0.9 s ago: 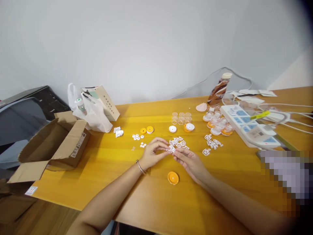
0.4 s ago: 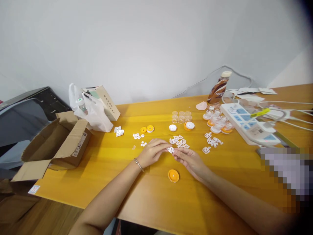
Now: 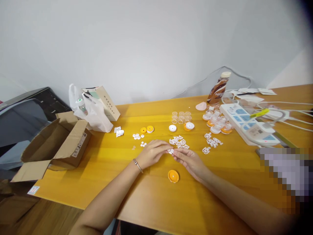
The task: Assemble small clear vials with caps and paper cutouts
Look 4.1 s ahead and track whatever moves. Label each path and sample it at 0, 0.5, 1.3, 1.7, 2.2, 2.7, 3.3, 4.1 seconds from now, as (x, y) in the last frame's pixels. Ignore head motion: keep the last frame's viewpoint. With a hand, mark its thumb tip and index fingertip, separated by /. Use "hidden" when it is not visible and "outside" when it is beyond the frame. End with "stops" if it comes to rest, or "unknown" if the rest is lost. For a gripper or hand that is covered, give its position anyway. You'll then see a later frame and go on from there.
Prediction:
small white paper cutout: (171, 151) (171, 149) (171, 150) (171, 151) (170, 150) (164, 143) (170, 154) (171, 155)
orange vial cap: (174, 176) (174, 176) (174, 176) (174, 176) (174, 176) (173, 169) (172, 157) (172, 157)
left hand: (166, 151)/(174, 148) (170, 149)/(172, 141) (171, 148)/(171, 146) (172, 149)/(172, 150) (171, 147)/(171, 149) (164, 141)/(164, 141) (172, 154)/(173, 153) (173, 157)/(171, 157)
right hand: (175, 152)/(173, 151) (175, 152)/(174, 151) (174, 152)/(173, 152) (173, 153)/(174, 154) (172, 154)/(171, 153) (175, 172)/(173, 168) (172, 160)/(170, 156) (172, 160)/(169, 154)

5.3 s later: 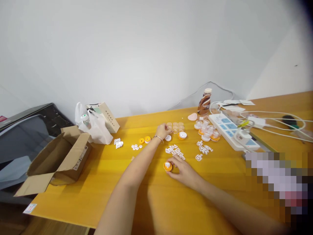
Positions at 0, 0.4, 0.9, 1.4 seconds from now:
small white paper cutout: (167, 164) (170, 160) (160, 132) (160, 139)
orange vial cap: (168, 167) (169, 162) (161, 138) (161, 144)
small clear vial: (169, 129) (160, 134) (148, 125) (155, 133)
left hand: (172, 130)/(169, 129) (160, 133)/(159, 130) (155, 132)/(155, 121) (159, 140)/(158, 130)
right hand: (169, 170)/(166, 164) (167, 165)/(167, 159) (160, 143)/(156, 134) (159, 149)/(155, 142)

